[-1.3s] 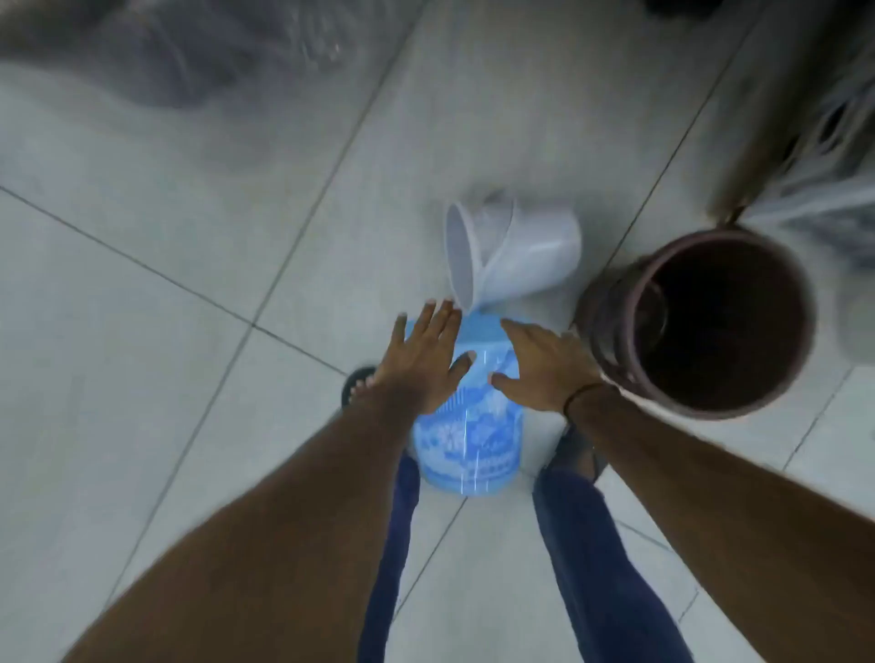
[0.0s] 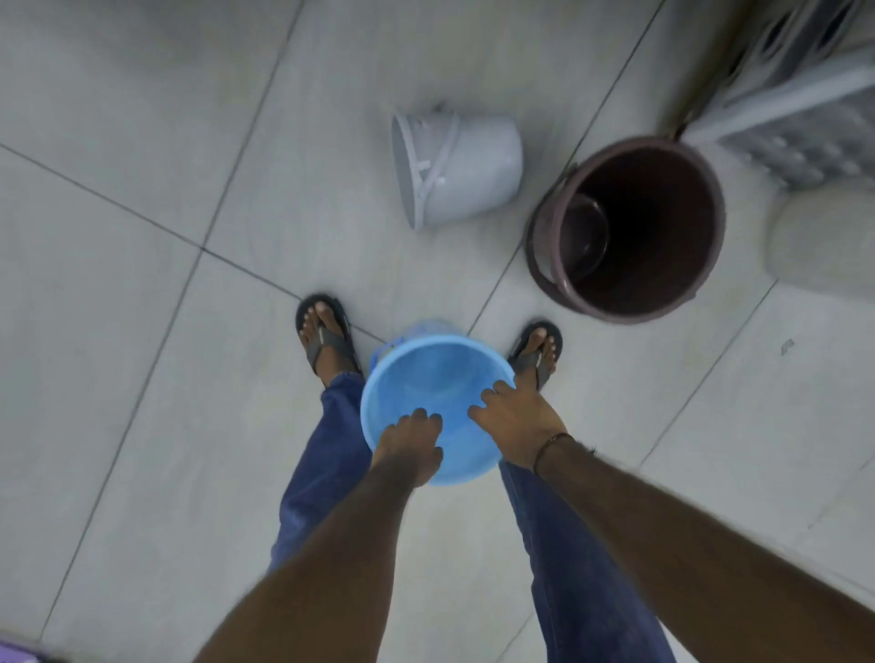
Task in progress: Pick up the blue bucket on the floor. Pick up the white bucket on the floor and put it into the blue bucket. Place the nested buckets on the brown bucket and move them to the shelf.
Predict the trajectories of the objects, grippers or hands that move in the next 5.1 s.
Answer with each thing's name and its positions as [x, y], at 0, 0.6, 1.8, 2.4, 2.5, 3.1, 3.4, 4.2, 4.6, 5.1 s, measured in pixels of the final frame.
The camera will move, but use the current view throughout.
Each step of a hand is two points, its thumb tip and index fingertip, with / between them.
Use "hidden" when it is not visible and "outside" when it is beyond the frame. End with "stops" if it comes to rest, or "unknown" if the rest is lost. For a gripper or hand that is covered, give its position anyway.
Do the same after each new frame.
blue plastic bucket: [437, 396] [437, 396] [437, 396] [437, 396] [437, 396] [445, 417] [507, 454] [673, 249] [630, 252] [630, 53]
small white bucket: [457, 168] [453, 155] [407, 194] [456, 419] [447, 418] [445, 410] [499, 445] [665, 245] [626, 249] [616, 75]
dark brown bucket: [628, 230] [628, 230] [628, 230] [628, 230] [628, 230] [628, 230] [628, 230] [628, 230] [628, 230] [538, 350]
left hand: [434, 433]/[433, 417] [432, 193]/[424, 198] [387, 291]/[387, 298] [415, 521]/[423, 510] [418, 497]/[420, 490] [400, 372]/[397, 356] [449, 386]/[448, 375] [628, 184]/[628, 156] [574, 218]/[557, 219] outside
right hand: [502, 411]/[484, 399] [423, 154]/[413, 150] [481, 262]/[470, 268] [516, 483]/[504, 482] [494, 483]/[483, 476] [510, 421]/[517, 412] [612, 449]/[613, 434] [772, 246]/[774, 225] [712, 257]/[712, 250] outside

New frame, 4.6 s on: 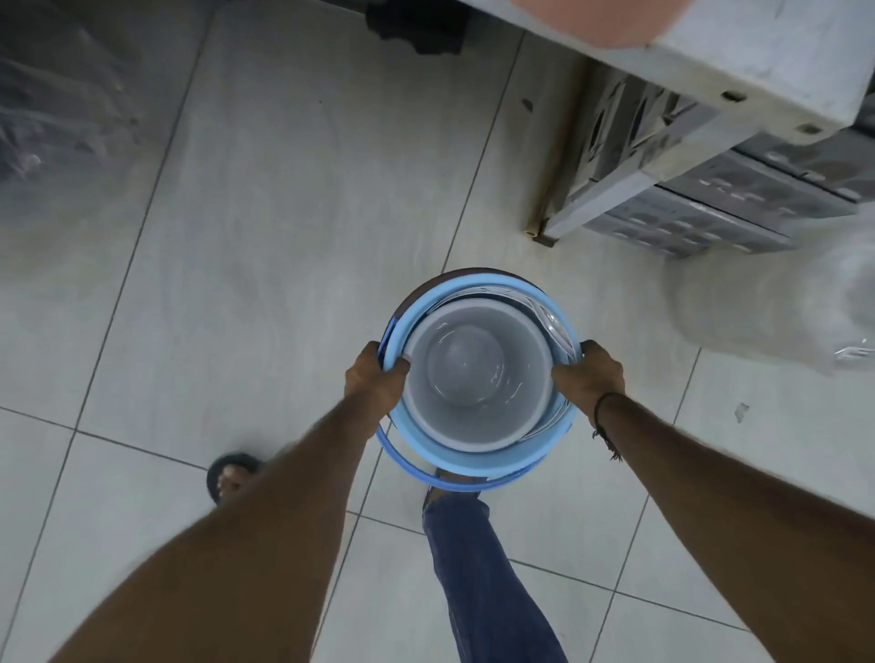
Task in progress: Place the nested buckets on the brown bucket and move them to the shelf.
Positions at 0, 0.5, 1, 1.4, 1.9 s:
blue plastic bucket: [479, 377] outside hidden hidden hidden
small white bucket: [476, 373] outside hidden hidden hidden
dark brown bucket: [458, 276] outside hidden hidden hidden
left hand: [401, 357]/[390, 358] outside unknown
right hand: [560, 373]/[565, 361] outside/[249, 424] unknown

